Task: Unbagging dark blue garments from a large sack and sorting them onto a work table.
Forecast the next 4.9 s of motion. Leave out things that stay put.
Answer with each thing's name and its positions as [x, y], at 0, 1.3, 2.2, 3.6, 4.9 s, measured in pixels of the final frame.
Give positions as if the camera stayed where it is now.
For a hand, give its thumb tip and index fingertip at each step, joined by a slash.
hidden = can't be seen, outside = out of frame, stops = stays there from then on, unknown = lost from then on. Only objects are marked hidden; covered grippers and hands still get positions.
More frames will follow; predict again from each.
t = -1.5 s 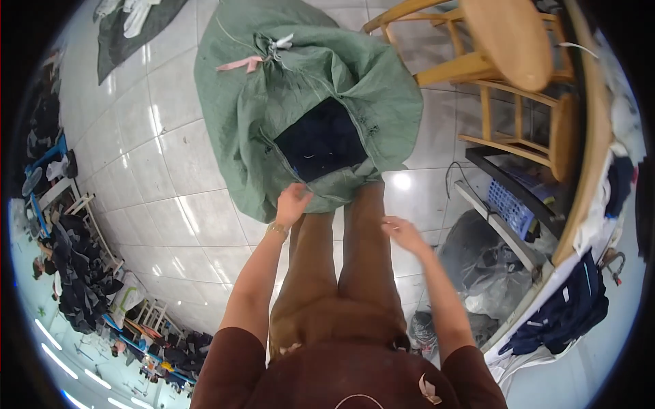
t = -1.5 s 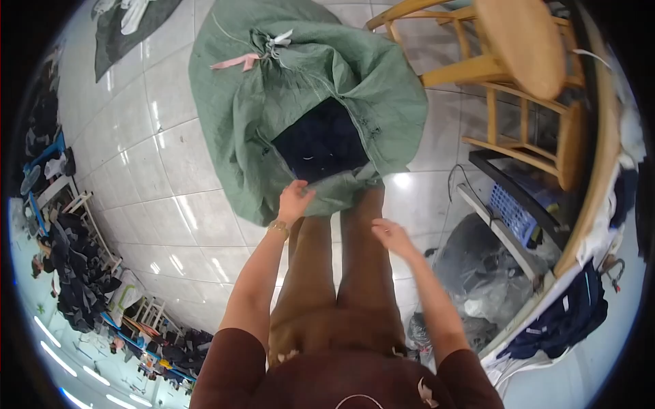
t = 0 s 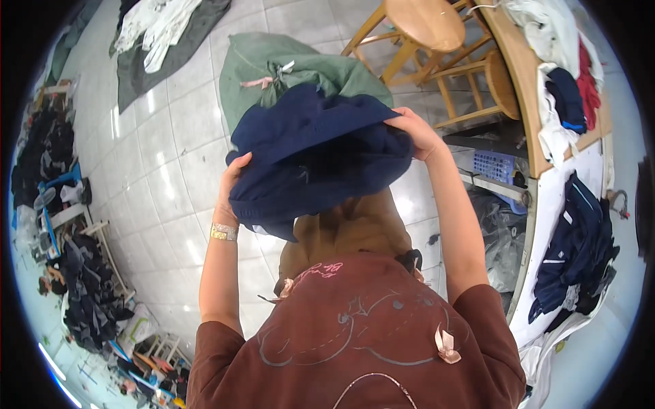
dark blue garment: [343, 148] [507, 197] hidden hidden hidden
dark blue garment with white stripe: [268, 204] [312, 148] [328, 95] [279, 100] [323, 98]
left hand: [247, 155]/[269, 152] [291, 151]/[294, 161] [295, 87]/[296, 88] [198, 53]/[216, 24] [210, 62]/[210, 55]
right hand: [378, 121]/[367, 118] [552, 198]/[552, 192] unknown

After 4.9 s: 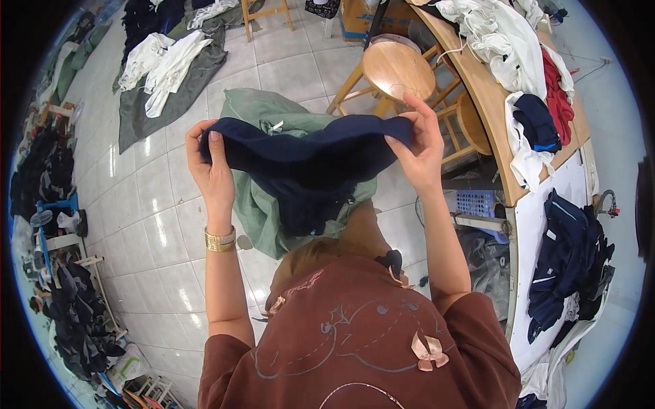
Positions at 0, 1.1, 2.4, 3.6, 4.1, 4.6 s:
dark blue garment with white stripe: [307, 164] [621, 237] hidden hidden hidden hidden
dark blue garment: hidden hidden hidden [322, 207] [361, 227] [316, 204]
left hand: [217, 129]/[216, 122] [374, 209]/[371, 202] [305, 195]/[300, 190] [307, 223]/[286, 209] [325, 210]/[338, 209] [331, 234]/[337, 216]

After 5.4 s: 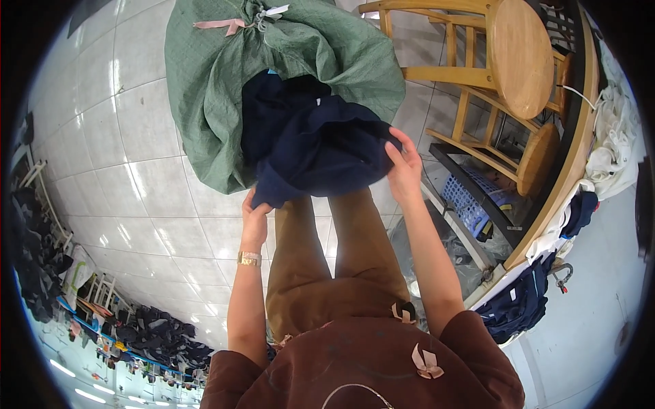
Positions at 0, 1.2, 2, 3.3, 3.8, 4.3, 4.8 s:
dark blue garment: [325, 153] [278, 189] [378, 177] [535, 320] hidden hidden hidden
left hand: [265, 206]/[263, 185] [215, 216]/[224, 195] [328, 308]/[319, 289] [300, 215]/[288, 203] [274, 204]/[267, 199] [280, 141]/[278, 143] [287, 175]/[287, 173]
right hand: [388, 146]/[391, 130] [351, 213]/[363, 167] [476, 346]/[473, 310] [561, 331]/[566, 325] [362, 196]/[364, 186] [306, 138]/[313, 128] [303, 203]/[303, 191]

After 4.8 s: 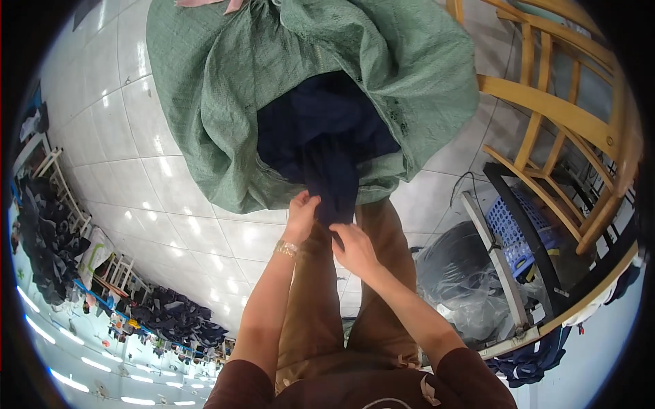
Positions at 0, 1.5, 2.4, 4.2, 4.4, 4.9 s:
dark blue garment with blue trim: [333, 179] [314, 252] outside outside outside outside
left hand: [318, 195]/[318, 191] [237, 286]/[247, 287] [179, 367]/[155, 359] unknown
right hand: [334, 238]/[335, 224] [375, 268]/[382, 246] [387, 363]/[390, 317] unknown

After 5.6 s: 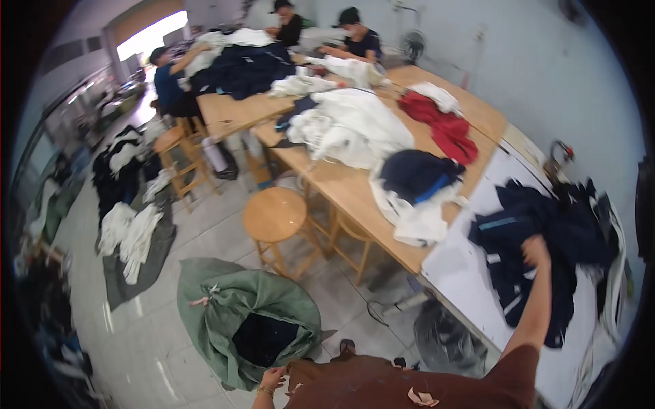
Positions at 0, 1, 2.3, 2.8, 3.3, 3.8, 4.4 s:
large green woven sack: [246, 312] [246, 312] [246, 312] [246, 312] [228, 326] [205, 301] [205, 301]
left hand: [283, 369]/[283, 371] [249, 403]/[254, 404] [253, 400]/[259, 403] [258, 350]/[264, 354] [187, 317]/[174, 324] [237, 334]/[228, 322] [260, 358]/[251, 353]
right hand: [528, 251]/[530, 253] [342, 317]/[344, 318] [298, 307]/[299, 308] [269, 324]/[273, 326] [196, 268]/[203, 260] [227, 300]/[237, 281] [276, 318]/[281, 312]

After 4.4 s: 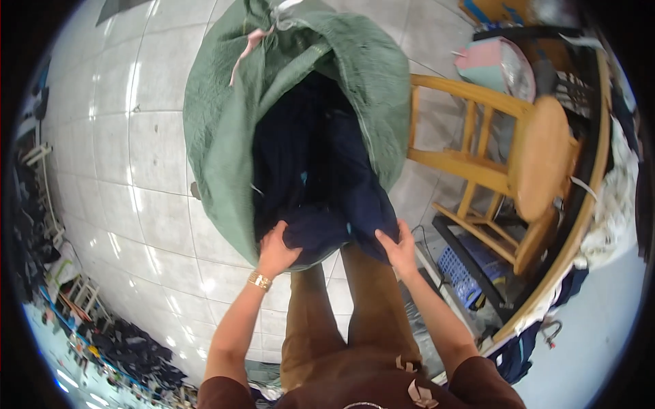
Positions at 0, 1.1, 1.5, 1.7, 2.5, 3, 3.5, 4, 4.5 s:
dark blue garment: [363, 210] [465, 382] [374, 393] [349, 378] [416, 373] [435, 379] outside outside [430, 398]
dark blue garment: [307, 230] [326, 319] [328, 370] [354, 362] [311, 351] outside outside [416, 398] outside
left hand: [298, 247]/[287, 226] [303, 321]/[318, 310] [332, 376]/[363, 350] [307, 393]/[364, 360] [294, 353]/[289, 357] outside outside [401, 318]/[400, 299] outside
right hand: [378, 231]/[387, 221] [517, 386]/[536, 371] [340, 394]/[387, 370] [372, 378]/[378, 348] [477, 364]/[474, 352] [440, 384]/[520, 354] [443, 400]/[454, 390] outside [439, 396]/[451, 386]

